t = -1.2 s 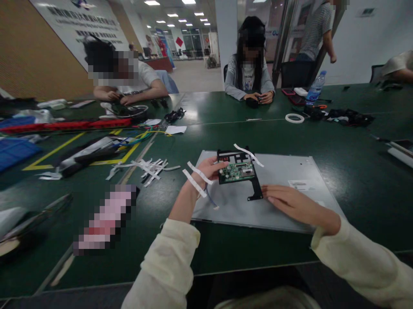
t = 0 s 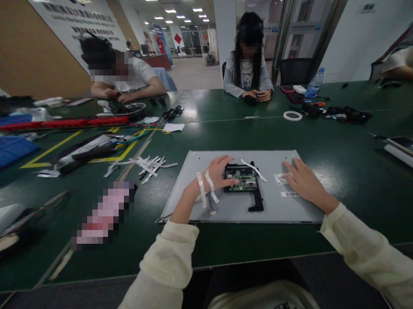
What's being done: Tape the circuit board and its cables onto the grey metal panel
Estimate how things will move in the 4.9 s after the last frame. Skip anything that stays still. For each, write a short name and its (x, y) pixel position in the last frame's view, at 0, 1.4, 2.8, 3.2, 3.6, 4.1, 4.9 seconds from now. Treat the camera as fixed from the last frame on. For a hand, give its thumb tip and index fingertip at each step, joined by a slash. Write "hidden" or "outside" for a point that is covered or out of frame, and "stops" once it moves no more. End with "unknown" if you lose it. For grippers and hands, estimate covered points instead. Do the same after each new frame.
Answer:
white tape strip: (212, 185) (176, 212) (136, 247) (205, 208) (223, 195) (227, 197) (227, 197)
white tape strip: (202, 190) (162, 223) (117, 268) (192, 218) (215, 198) (220, 201) (220, 202)
left hand: (236, 182)/(233, 160) (199, 198)/(196, 185) (174, 208)/(173, 199) (226, 188)/(223, 167) (243, 191)/(235, 165) (246, 191)/(239, 166) (246, 191)/(239, 165)

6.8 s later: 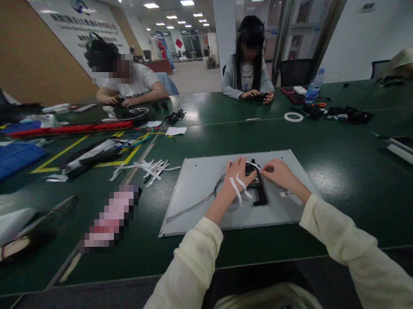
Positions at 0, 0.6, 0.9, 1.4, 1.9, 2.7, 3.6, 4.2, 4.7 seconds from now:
white tape strip: (243, 185) (243, 186) (244, 186) (244, 185) (245, 186) (244, 186) (242, 179) (261, 188) (263, 193)
white tape strip: (236, 191) (236, 192) (237, 191) (237, 190) (238, 190) (237, 192) (231, 191) (231, 213) (239, 220)
left hand: (255, 172)/(248, 159) (254, 172)/(246, 159) (254, 172)/(243, 155) (253, 172)/(250, 162) (253, 172)/(250, 163) (255, 171)/(249, 160) (242, 156)/(237, 145) (254, 186)/(255, 186) (255, 193)/(255, 190)
right hand: (261, 171)/(263, 172) (263, 163)/(262, 162) (262, 162)/(260, 160) (264, 168)/(260, 168) (264, 172)/(262, 167) (270, 170)/(267, 167) (257, 179)/(254, 176) (270, 185)/(267, 182) (268, 190)/(267, 186)

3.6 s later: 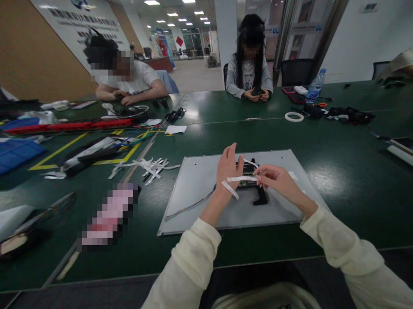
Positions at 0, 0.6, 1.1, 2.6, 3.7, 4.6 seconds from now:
white tape strip: (242, 179) (261, 188) (263, 193) (263, 198) stops
white tape strip: (230, 190) (230, 212) (239, 219) (220, 202) (218, 175) (220, 166)
left hand: (242, 155)/(237, 144) (253, 186)/(255, 185) (255, 192)/(254, 189) (212, 176)/(212, 176) (210, 191)/(214, 186) (211, 190)/(214, 183)
right hand: (257, 178)/(254, 175) (270, 184)/(267, 181) (267, 189)/(267, 186) (232, 216)/(231, 214) (223, 185)/(219, 181) (221, 185)/(216, 175)

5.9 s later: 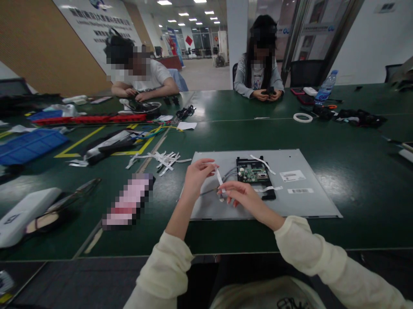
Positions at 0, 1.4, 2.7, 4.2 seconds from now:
grey metal panel: (252, 184) (252, 184) (252, 184) (324, 171)
green circuit board in black bracket with cables: (253, 173) (253, 173) (253, 173) (311, 157)
white tape strip: (263, 162) (263, 162) (263, 162) (321, 151)
white tape strip: (270, 189) (270, 189) (270, 189) (311, 174)
white tape strip: (219, 178) (226, 176) (227, 178) (289, 145)
left hand: (217, 164)/(215, 162) (224, 168)/(226, 158) (228, 181)/(230, 169) (206, 161)/(209, 155)
right hand: (226, 194)/(219, 189) (227, 186)/(224, 188) (224, 229)/(212, 214) (272, 161)/(271, 152)

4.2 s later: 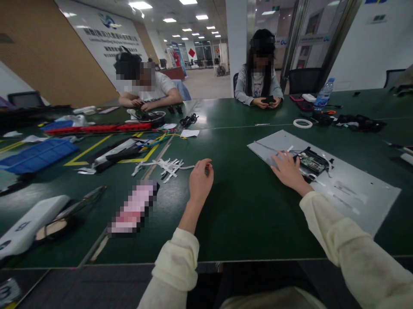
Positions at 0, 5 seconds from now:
grey metal panel: (326, 176) (339, 169)
green circuit board in black bracket with cables: (312, 162) (290, 164)
white tape strip: (322, 156) (305, 152)
white tape strip: (313, 179) (299, 184)
right hand: (274, 167)/(272, 157) (296, 160)/(296, 159)

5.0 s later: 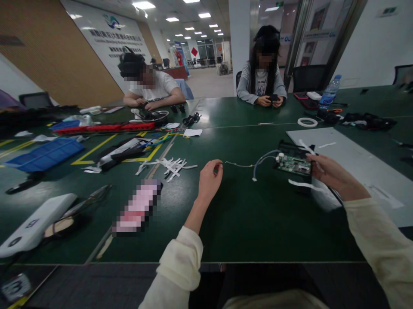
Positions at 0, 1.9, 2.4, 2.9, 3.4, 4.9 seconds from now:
green circuit board in black bracket with cables: (295, 164) (253, 186) (254, 186) (253, 188) (252, 190) (253, 181)
white tape strip: (311, 152) (264, 174) (264, 175) (263, 174) (262, 173) (265, 167)
white tape strip: (305, 185) (271, 203) (271, 203) (268, 204) (265, 205) (271, 199)
white tape strip: hidden hidden (313, 126) (219, 174) (221, 178) (216, 178)
left hand: (221, 166)/(224, 163) (246, 177)/(246, 169) (246, 178)/(247, 169) unknown
right hand: (301, 159)/(301, 159) (338, 137)/(325, 137) (323, 130)/(315, 127) (223, 178)/(217, 175) (225, 183)/(217, 179) unknown

